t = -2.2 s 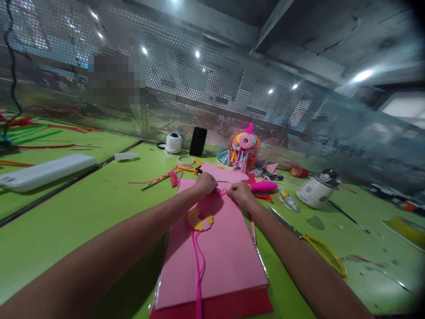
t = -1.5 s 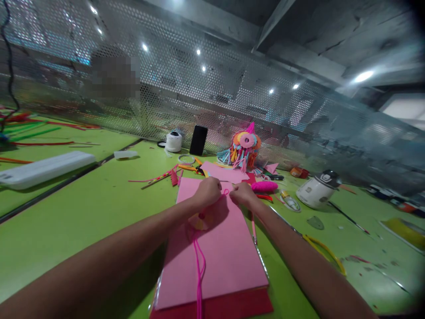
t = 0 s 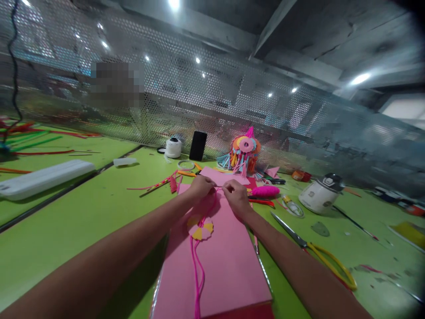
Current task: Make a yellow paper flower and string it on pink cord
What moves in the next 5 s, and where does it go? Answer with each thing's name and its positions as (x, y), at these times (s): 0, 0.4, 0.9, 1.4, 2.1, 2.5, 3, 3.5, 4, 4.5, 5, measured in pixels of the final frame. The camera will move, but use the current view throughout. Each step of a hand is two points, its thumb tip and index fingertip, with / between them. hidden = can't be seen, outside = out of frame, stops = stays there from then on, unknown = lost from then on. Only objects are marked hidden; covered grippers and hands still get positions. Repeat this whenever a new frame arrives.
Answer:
pink cord: (197, 260) (196, 258) (197, 256) (197, 257) (203, 252) (202, 252) (202, 252) (201, 275) (196, 285) (197, 273) (197, 274)
left hand: (214, 185)/(216, 188) (221, 181)/(222, 182) (224, 176)/(225, 177) (220, 169)/(222, 171) (232, 176)/(232, 180) (238, 174)/(234, 178) (226, 168)/(225, 171) (224, 180)/(225, 181) (221, 207)/(225, 207) (213, 206)/(214, 204) (213, 208)/(215, 207)
right hand: (226, 188)/(225, 193) (229, 185)/(229, 191) (228, 179)/(228, 185) (233, 186)/(235, 190) (239, 176)/(238, 182) (235, 178)/(235, 185) (234, 179)/(235, 187) (238, 184)/(233, 183) (221, 210)/(220, 212) (220, 215)/(220, 222) (216, 216)/(209, 215)

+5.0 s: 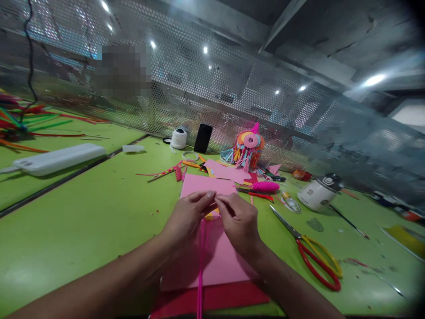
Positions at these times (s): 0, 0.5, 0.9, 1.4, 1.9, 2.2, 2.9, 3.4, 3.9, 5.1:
left hand: (218, 194)/(219, 194) (221, 201)/(219, 204) (221, 204)/(220, 206) (219, 205)/(222, 205) (224, 206)/(228, 207) (223, 209)/(227, 209) (225, 210)/(231, 212) (221, 212)/(225, 204) (217, 200)/(215, 188) (220, 201)/(216, 192)
right hand: (220, 202)/(213, 200) (219, 206)/(214, 210) (222, 208)/(216, 212) (225, 209)/(219, 209) (229, 210)/(223, 208) (228, 206)/(226, 208) (229, 203)/(230, 210) (229, 202)/(224, 200) (213, 214)/(211, 213) (216, 210)/(213, 212)

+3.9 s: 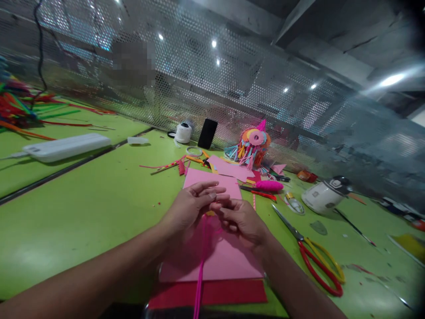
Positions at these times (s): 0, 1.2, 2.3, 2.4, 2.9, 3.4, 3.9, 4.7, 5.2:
pink cord: (203, 248) (207, 244) (206, 243) (206, 243) (206, 241) stops
left hand: (219, 196)/(218, 183) (222, 197)/(219, 187) (227, 202)/(225, 200) (227, 202)/(225, 203) (224, 196)/(223, 200) (227, 200)/(226, 204) (228, 201)/(228, 203) (227, 200)/(225, 205) (229, 204)/(230, 209)
right hand: (215, 210)/(212, 209) (218, 206)/(215, 207) (226, 203)/(222, 208) (226, 204)/(224, 209) (232, 202)/(226, 211) (231, 209)/(231, 224) (231, 213)/(232, 229) (231, 207)/(228, 217) (234, 199)/(230, 216)

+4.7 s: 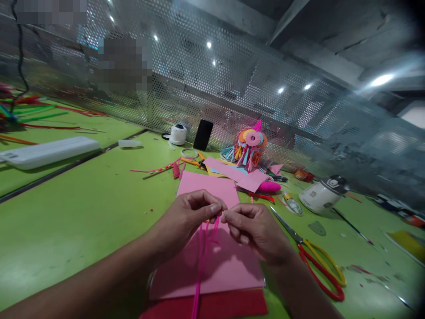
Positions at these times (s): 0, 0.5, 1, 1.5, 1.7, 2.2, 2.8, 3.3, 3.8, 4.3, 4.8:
right hand: (227, 214)/(224, 225) (230, 205)/(227, 223) (225, 213)/(226, 222) (230, 215)/(231, 227) (232, 215)/(231, 226) (230, 219)/(230, 232) (229, 219)/(228, 232) (228, 214)/(223, 222) (225, 214)/(225, 226) stops

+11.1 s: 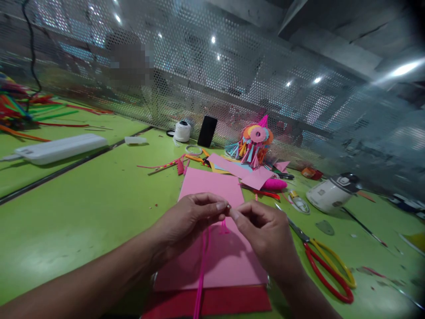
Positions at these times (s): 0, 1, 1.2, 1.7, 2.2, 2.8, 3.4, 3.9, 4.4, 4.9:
right hand: (232, 213)/(230, 224) (229, 208)/(223, 212) (228, 209)/(222, 212) (232, 210)/(226, 212) (233, 219)/(227, 231) (230, 215)/(223, 224) (229, 215)/(226, 227) stops

